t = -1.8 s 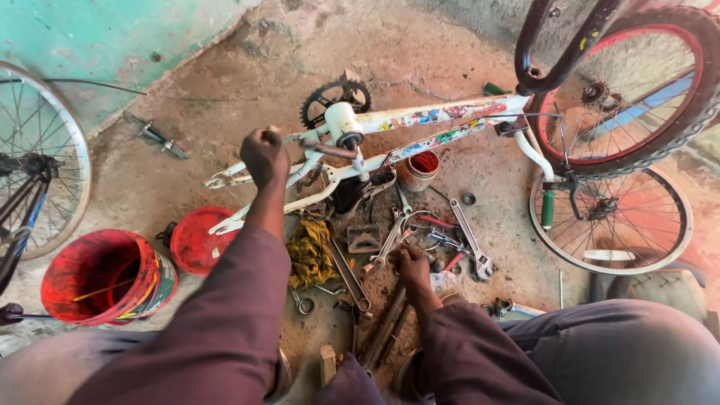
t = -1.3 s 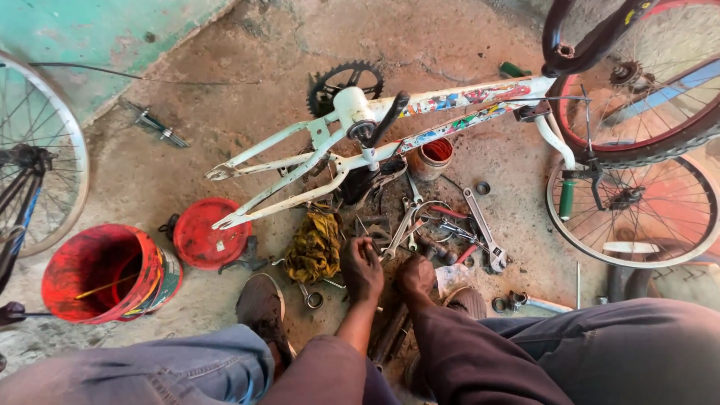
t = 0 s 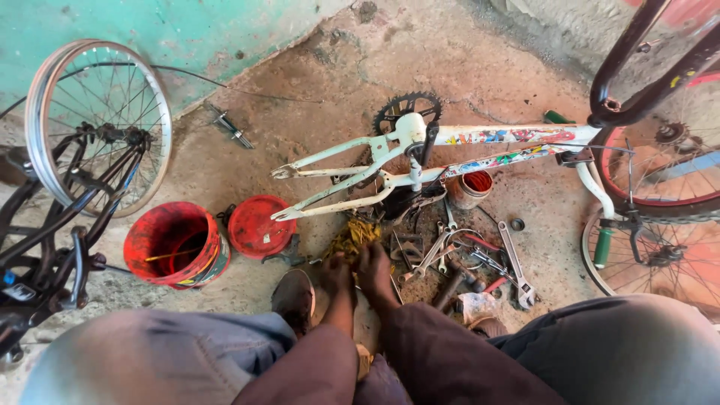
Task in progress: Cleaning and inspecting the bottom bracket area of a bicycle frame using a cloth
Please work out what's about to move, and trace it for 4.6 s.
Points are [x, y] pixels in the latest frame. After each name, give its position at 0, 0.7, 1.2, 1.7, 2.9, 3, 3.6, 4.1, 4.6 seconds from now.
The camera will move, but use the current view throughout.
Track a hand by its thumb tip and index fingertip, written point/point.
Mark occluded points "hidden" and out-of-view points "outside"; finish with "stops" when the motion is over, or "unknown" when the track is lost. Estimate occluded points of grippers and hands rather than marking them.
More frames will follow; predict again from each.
stained yellow cloth: [356, 240] [361, 248] [359, 243] [412, 253] [435, 241] [439, 241] [453, 260] [452, 232] [448, 224]
left hand: [343, 250]/[340, 254] [369, 231]/[358, 235] [368, 231]/[369, 233] [402, 122]/[401, 148] [371, 147]/[396, 154] [402, 154]/[433, 158] [448, 172]/[455, 153] [471, 187]/[452, 195] [362, 153]/[413, 143]
right hand: [363, 249]/[361, 254] [402, 255]/[398, 245] [450, 250]/[440, 228] [418, 205]/[405, 210] [486, 230]/[471, 215] [459, 230]/[454, 222] [455, 203]/[446, 196] [447, 202]/[443, 196] [447, 208]/[445, 201]

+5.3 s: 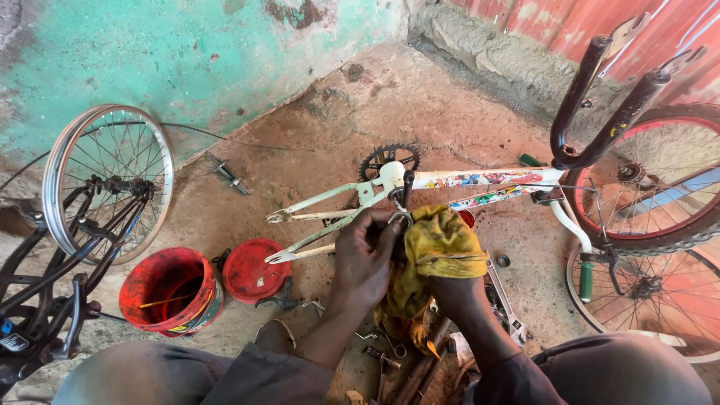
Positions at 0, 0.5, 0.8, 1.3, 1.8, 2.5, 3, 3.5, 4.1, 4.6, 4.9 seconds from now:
stained yellow cloth: [433, 256] [437, 256] [442, 256] [446, 261] [432, 274] [449, 257] [466, 242] [453, 257] [458, 259] [457, 255] [455, 254]
small metal ring nut: [399, 222] [399, 227] [403, 231] [400, 229] [392, 224] [405, 234] [408, 234] [410, 235] [424, 236] [422, 231] [421, 227]
left hand: [397, 223]/[401, 219] [398, 229]/[404, 225] [401, 234]/[406, 228] [392, 229]/[402, 214] [391, 227]/[389, 196] [404, 235]/[406, 218] [432, 262]/[436, 251] [404, 226]/[416, 215] [416, 238]/[423, 234] [413, 235]/[417, 227] [421, 240]/[425, 229]
right hand: [408, 246]/[411, 235] [408, 253]/[414, 241] [405, 248]/[408, 238] [428, 240]/[420, 236] [426, 243]/[416, 252] [430, 233]/[420, 239] [459, 217]/[447, 223] [506, 227]/[468, 225] [488, 224]/[458, 224] [477, 240]/[453, 241] [487, 240]/[464, 242]

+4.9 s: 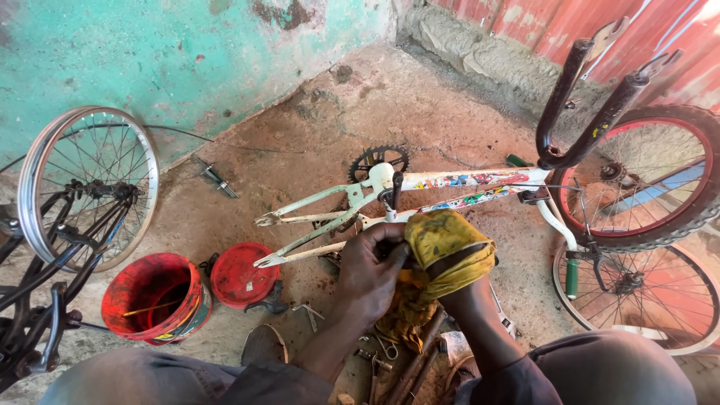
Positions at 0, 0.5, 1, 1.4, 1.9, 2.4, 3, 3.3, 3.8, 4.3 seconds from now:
stained yellow cloth: [443, 254] [437, 260] [434, 260] [432, 261] [433, 268] [431, 265] [429, 263] [422, 259] [421, 264] [417, 260]
small metal ring nut: [408, 230] [406, 224] [401, 226] [401, 231] [402, 242] [399, 252] [398, 240] [381, 224] [391, 242] [376, 241]
left hand: [409, 242]/[412, 231] [400, 235]/[400, 215] [401, 236]/[400, 211] [402, 243]/[404, 220] [407, 254]/[410, 212] [407, 262]/[402, 228] [397, 255]/[397, 223] [383, 240]/[378, 213] [389, 254]/[388, 226] [381, 246]/[378, 214]
right hand: [474, 240]/[451, 242] [471, 245]/[449, 248] [466, 253]/[447, 256] [479, 256]/[461, 259] [457, 253]/[442, 256] [444, 254]/[432, 258] [436, 253]/[426, 256] [435, 254]/[426, 257] [437, 253]/[430, 256] [429, 275]/[422, 277]

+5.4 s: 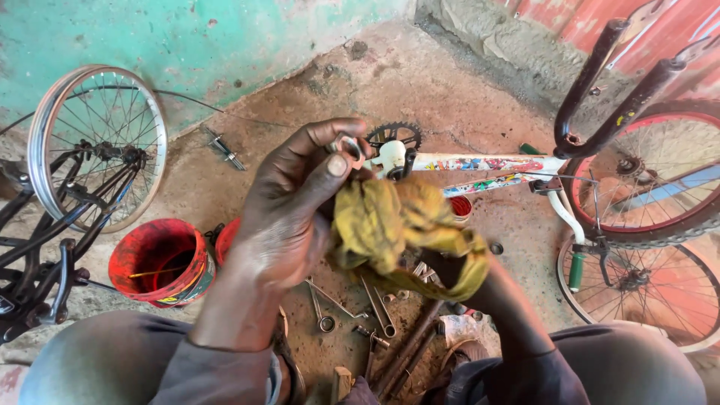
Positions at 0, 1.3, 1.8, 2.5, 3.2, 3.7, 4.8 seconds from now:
stained yellow cloth: [399, 231] [325, 279] [335, 279] [380, 229] [326, 264] stops
left hand: [347, 165]/[356, 129] [386, 284]/[366, 291] [331, 293]/[322, 293] [365, 226]/[338, 204] [366, 265]/[360, 273] [396, 330]/[398, 329] [362, 306]/[360, 302]
right hand: [422, 235]/[415, 237] [458, 230]/[463, 227] [493, 226]/[499, 223] [489, 218]/[492, 214] [441, 257]/[445, 245] [434, 271]/[444, 257] [383, 257]/[391, 256]

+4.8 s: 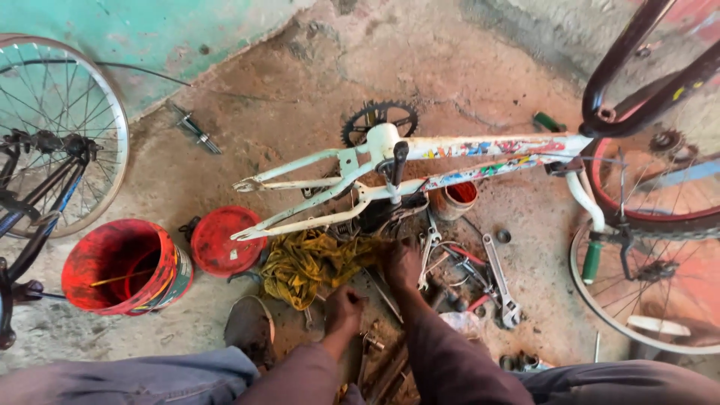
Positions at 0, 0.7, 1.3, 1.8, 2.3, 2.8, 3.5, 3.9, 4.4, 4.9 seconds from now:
stained yellow cloth: [315, 262] [380, 255] [428, 284] [410, 244] [413, 230] [427, 232] [402, 255] [424, 246] [404, 252] [402, 235]
small metal ring nut: hidden [365, 233] [386, 223] [377, 202] [371, 215] [344, 199] [356, 201] [356, 199] stops
left hand: [360, 302]/[357, 298] [369, 238]/[363, 224] [385, 219]/[376, 213] [382, 222]/[375, 223] [363, 208]/[366, 197] [338, 191]/[342, 177] [362, 203]/[346, 174] [378, 234]/[375, 220] [345, 209]/[350, 205] [352, 213]/[356, 213]
right hand: [381, 251]/[389, 248] [426, 179]/[418, 190] [451, 227]/[431, 223] [384, 243]/[407, 208] [404, 203]/[430, 172] [412, 209]/[435, 179] [400, 204]/[419, 176] [389, 219]/[405, 193] [387, 223]/[399, 201] [381, 218]/[391, 198]

